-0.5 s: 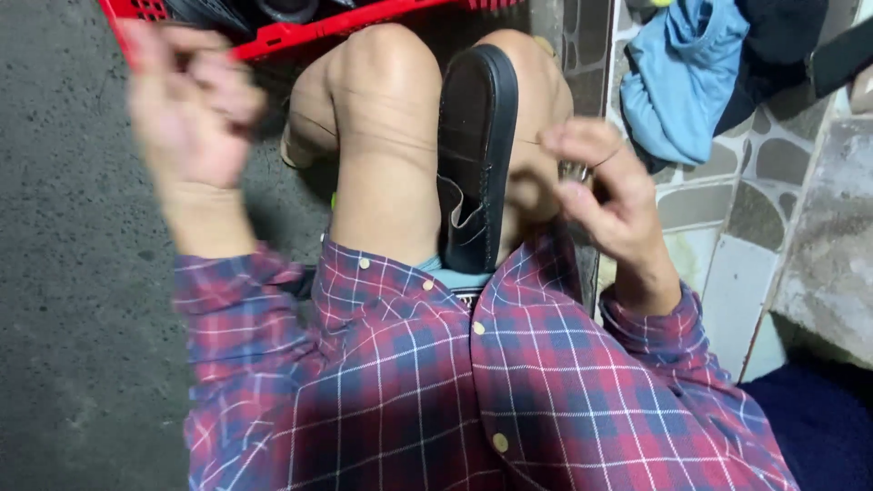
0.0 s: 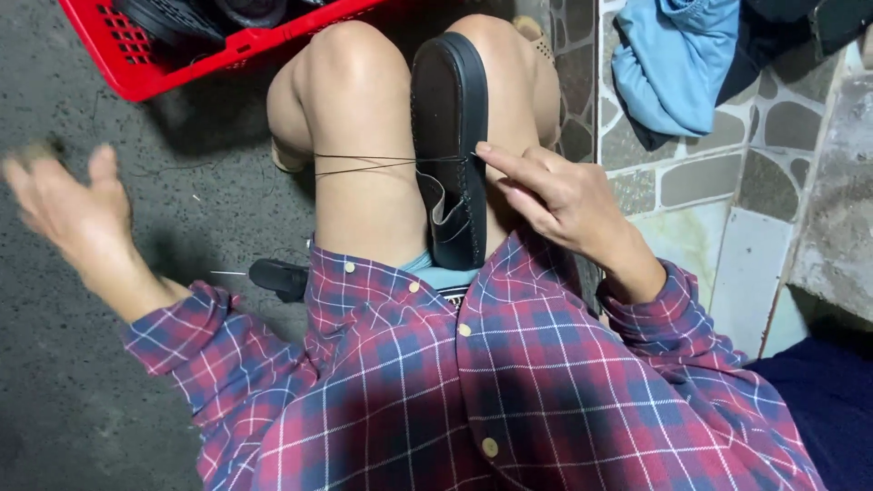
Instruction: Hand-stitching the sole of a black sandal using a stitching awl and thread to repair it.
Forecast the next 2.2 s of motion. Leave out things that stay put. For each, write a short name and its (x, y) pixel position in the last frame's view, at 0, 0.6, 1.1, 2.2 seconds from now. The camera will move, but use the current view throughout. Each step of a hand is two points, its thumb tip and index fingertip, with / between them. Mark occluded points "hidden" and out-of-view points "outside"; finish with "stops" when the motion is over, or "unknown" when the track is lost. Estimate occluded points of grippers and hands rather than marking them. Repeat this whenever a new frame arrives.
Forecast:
stitching awl: (502, 166) (497, 158) (522, 146) (507, 149)
black thread: (366, 164) (325, 158) (325, 158) (430, 169)
left hand: (119, 123)/(58, 100) (473, 187)/(452, 82) (481, 191)/(455, 80) (434, 183)/(424, 184)
right hand: (507, 183)/(486, 150) (508, 179)/(483, 144) (528, 148)/(481, 144) (509, 170)/(473, 147)

